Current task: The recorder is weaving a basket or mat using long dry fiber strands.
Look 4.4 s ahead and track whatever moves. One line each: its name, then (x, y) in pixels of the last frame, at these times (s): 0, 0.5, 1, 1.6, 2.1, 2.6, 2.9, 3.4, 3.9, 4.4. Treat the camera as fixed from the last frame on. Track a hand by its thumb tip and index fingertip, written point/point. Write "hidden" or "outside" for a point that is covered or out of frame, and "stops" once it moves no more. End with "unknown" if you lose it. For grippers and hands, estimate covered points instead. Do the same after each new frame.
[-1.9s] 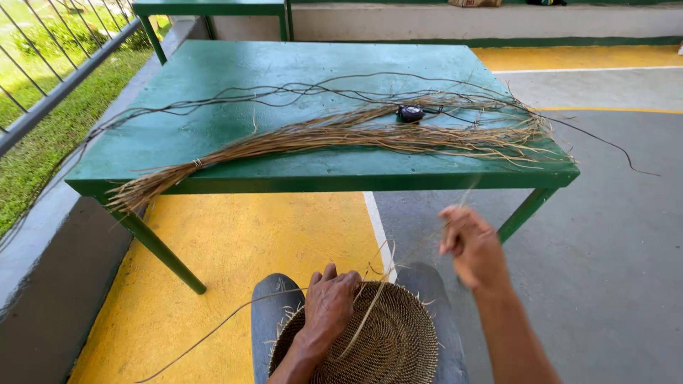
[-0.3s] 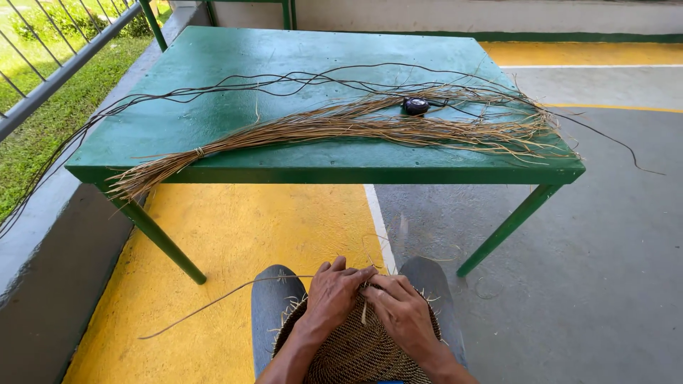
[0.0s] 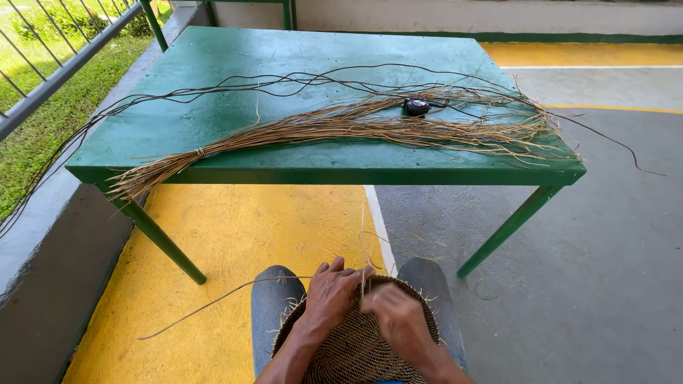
pale fiber weaving strand: (364, 283) (441, 269) (450, 269) (413, 255) (410, 299) (279, 349) (424, 301) (332, 319) (341, 287) (320, 341)
left hand: (360, 288)/(370, 270) (359, 290)/(371, 269) (352, 283)/(368, 265) (351, 285)/(362, 252) (357, 278)/(357, 276) (356, 288)/(359, 271) (365, 311)/(369, 287) (352, 296)/(354, 276) (350, 282)/(347, 277) (362, 283)/(360, 276)
right hand: (372, 314)/(364, 313) (356, 326)/(355, 310) (366, 287)/(364, 278) (366, 289)/(365, 282) (350, 345)/(345, 323) (411, 291)/(410, 277) (415, 305)/(419, 290) (402, 292)/(407, 285) (406, 293)/(409, 285) (380, 290)/(380, 275)

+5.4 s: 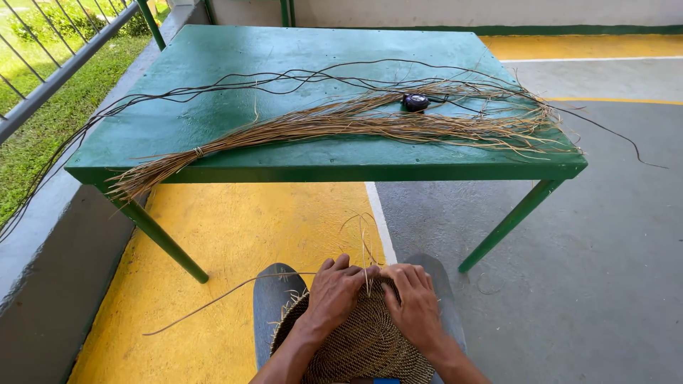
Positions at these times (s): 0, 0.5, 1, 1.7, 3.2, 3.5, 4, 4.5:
pale fiber weaving strand: (365, 267) (366, 292) (348, 295) (365, 277) (356, 325) (337, 295) (378, 278) (380, 277)
left hand: (357, 282)/(376, 266) (358, 276)/(373, 263) (369, 286)/(377, 265) (358, 280)/(369, 269) (353, 280)/(369, 264) (356, 288)/(367, 267) (355, 277)/(360, 264) (357, 280)/(359, 268)
right hand: (384, 283)/(385, 270) (372, 323)/(366, 328) (369, 310)/(365, 311) (373, 309)/(374, 283) (339, 344)/(338, 325) (358, 247)/(357, 239) (365, 261)/(363, 262) (365, 266)/(364, 266)

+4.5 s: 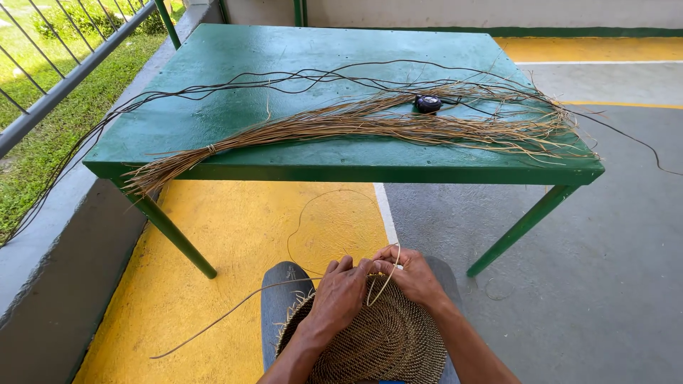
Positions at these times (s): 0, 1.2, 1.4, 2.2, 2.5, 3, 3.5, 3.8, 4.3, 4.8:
pale fiber weaving strand: (388, 277) (378, 259) (378, 253) (370, 273) (376, 259) (371, 297) (361, 239) (372, 314) (354, 285) (414, 374)
right hand: (374, 265)/(373, 266) (380, 264)/(384, 252) (379, 239)/(385, 228) (378, 267)/(377, 261) (372, 287)/(374, 270) (376, 320)/(375, 317) (374, 280)/(377, 276) (373, 371)/(370, 358) (374, 315)/(371, 308) (381, 275)/(378, 279)

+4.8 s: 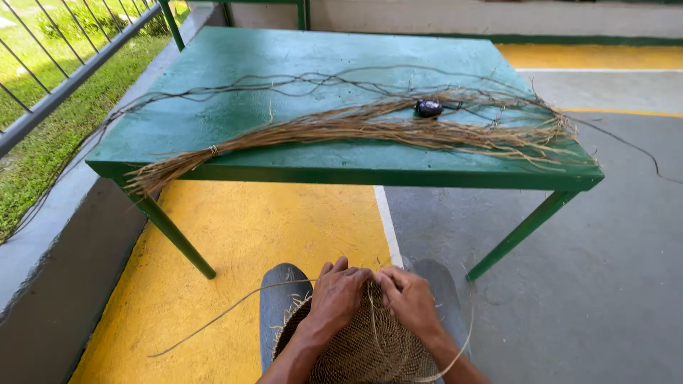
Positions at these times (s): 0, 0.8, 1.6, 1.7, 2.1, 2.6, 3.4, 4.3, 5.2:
pale fiber weaving strand: (411, 375) (408, 307) (386, 325) (388, 327) (386, 328) (394, 330) (406, 321) (377, 294) (366, 285)
left hand: (366, 281)/(368, 277) (367, 275)/(368, 273) (372, 291)/(374, 271) (374, 290)/(365, 279) (374, 287)/(363, 280) (372, 280)/(367, 278) (360, 285)/(383, 272) (366, 283)/(378, 269) (372, 297)/(377, 270)
right hand: (379, 276)/(376, 280) (475, 263)/(457, 245) (398, 289)/(400, 280) (398, 291)/(402, 282) (397, 290)/(400, 284) (385, 286)/(385, 275) (382, 254)/(383, 254) (385, 301)/(385, 278) (372, 316)/(369, 314)

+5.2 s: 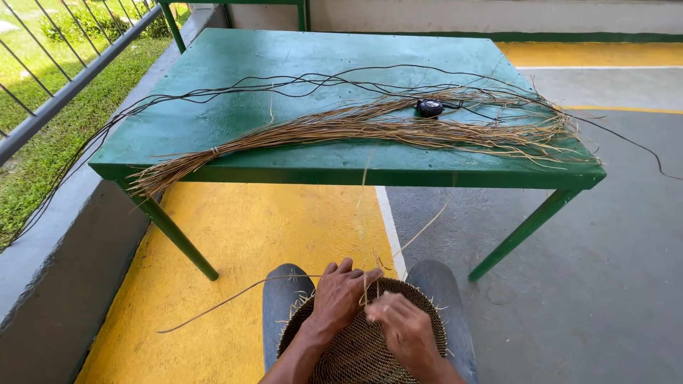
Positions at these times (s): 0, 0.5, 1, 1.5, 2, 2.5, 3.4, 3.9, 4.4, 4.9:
pale fiber weaving strand: (368, 286) (370, 317) (366, 284) (368, 252) (365, 244) (327, 300) (402, 290) (405, 289) (404, 289) (395, 292)
left hand: (374, 298)/(379, 271) (365, 280)/(367, 279) (361, 287)/(365, 278) (358, 291)/(375, 271) (367, 291)/(374, 271) (365, 292)/(368, 285) (361, 279)/(368, 265) (362, 280)/(368, 266) (361, 280)/(366, 269) (364, 280)/(366, 272)
right hand: (374, 317)/(371, 315) (384, 350)/(384, 328) (378, 294)/(375, 285) (380, 262)/(380, 256) (350, 305)/(352, 293) (351, 256)/(346, 252) (377, 256)/(374, 255) (377, 256)/(375, 257) (376, 261)/(373, 264) (379, 268)/(376, 270)

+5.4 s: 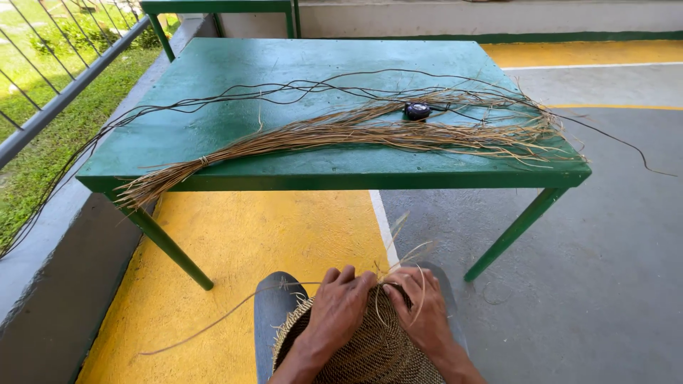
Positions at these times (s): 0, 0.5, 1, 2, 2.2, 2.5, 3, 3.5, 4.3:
pale fiber weaving strand: (416, 299) (399, 291) (385, 288) (373, 267) (370, 268) (366, 277) (377, 309) (376, 309) (370, 290)
left hand: (366, 288)/(367, 280) (363, 300)/(342, 295) (358, 287)/(355, 284) (350, 289)/(372, 275) (352, 292)/(370, 276) (352, 290)/(369, 274) (348, 287)/(367, 274) (350, 290)/(367, 276) (354, 292)/(363, 263)
right hand: (388, 287)/(390, 277) (385, 296)/(393, 288) (373, 287)/(378, 279) (383, 276)/(383, 269) (371, 301)/(370, 285) (371, 299)/(370, 295) (356, 342)/(354, 342) (358, 360)/(350, 344) (379, 322)/(367, 304)

